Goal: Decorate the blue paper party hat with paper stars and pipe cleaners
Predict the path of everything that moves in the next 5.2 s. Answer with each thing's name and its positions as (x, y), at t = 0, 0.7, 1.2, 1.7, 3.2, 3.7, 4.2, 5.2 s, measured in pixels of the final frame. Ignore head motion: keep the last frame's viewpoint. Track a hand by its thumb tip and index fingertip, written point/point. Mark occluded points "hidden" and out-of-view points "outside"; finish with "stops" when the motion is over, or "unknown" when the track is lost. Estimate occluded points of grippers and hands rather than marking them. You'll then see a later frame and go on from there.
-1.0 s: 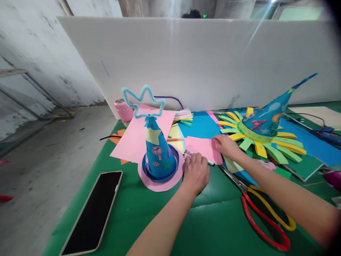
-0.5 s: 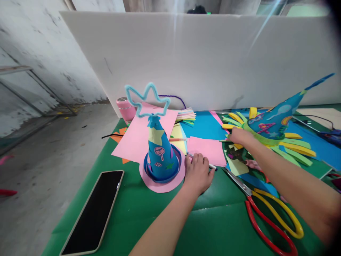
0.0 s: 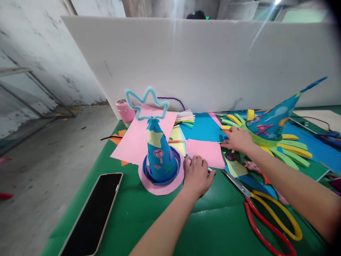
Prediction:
paper stack with dark blue top sheet: (204, 128) (205, 127) (206, 127) (207, 125) (204, 121) (204, 120) stops
light green paper sheet: hidden (217, 131) (217, 131) (217, 131) (217, 131) (217, 131) (217, 131) (218, 122)
left hand: (215, 171)/(206, 163) (215, 171)/(206, 163) (213, 169)/(207, 159) (209, 141)/(204, 132) (205, 138)/(202, 135) (206, 137)/(202, 134) stops
right hand: (221, 144)/(223, 132) (222, 128)/(224, 119) (222, 129)/(221, 127) (220, 127)/(219, 125) (226, 132)/(227, 131) (228, 132)/(229, 130) unknown

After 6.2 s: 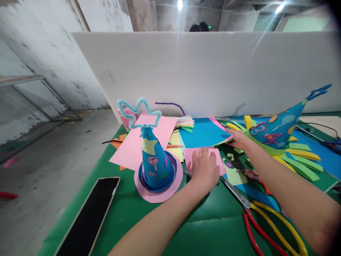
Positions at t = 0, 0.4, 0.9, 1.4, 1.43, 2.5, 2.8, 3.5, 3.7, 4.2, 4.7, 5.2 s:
blue party hat with pink brim and pipe cleaner crown: (155, 164) (155, 164) (150, 159) (148, 171) (148, 172) (148, 167) stops
paper stack with dark blue top sheet: (204, 133) (197, 134) (197, 134) (197, 134) (197, 134) (204, 134) (205, 129) (202, 127) (201, 125) stops
left hand: (217, 165)/(213, 154) (189, 205)/(195, 194) (160, 166)/(139, 150) (158, 178)/(139, 161) (158, 179)/(139, 162) (215, 169)/(208, 153) (213, 152)/(204, 141) (204, 144)/(199, 140) (202, 140)/(200, 142) stops
right hand: (223, 128)/(221, 130) (205, 135)/(204, 130) (180, 142)/(182, 141) (180, 142)/(182, 141) (180, 142)/(182, 141) (227, 138)/(228, 139) unknown

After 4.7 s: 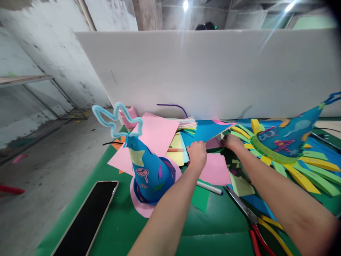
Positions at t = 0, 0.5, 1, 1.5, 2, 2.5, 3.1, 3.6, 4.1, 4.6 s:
right hand: (223, 141)/(225, 140) (223, 141)/(225, 141) (223, 140)/(225, 138) (217, 142)/(219, 141) (219, 136)/(220, 134) (226, 133)/(227, 133) (223, 137)/(224, 135) (218, 141)/(218, 138) (216, 135)/(217, 134) (218, 132)/(218, 132)

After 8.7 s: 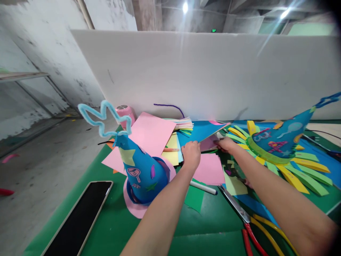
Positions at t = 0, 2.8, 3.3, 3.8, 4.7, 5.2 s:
paper stack with dark blue top sheet: (200, 132) (204, 143) stops
plastic pack of pastel paper: (209, 144) hidden outside outside outside outside

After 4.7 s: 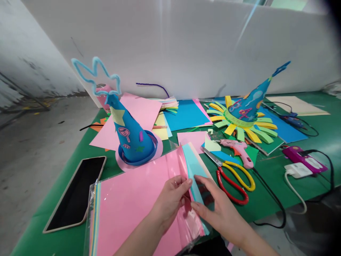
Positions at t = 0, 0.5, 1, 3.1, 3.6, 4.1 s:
left hand: (192, 179)/(189, 188) (192, 179)/(190, 187) (192, 178)/(190, 187) (191, 180)/(194, 182) (180, 182)/(168, 189) (178, 185)/(164, 187)
right hand: (194, 202)/(195, 176) (198, 197)/(195, 178) (198, 196)/(194, 177) (198, 182)/(207, 190) (204, 174)/(200, 175) (208, 168)/(203, 162)

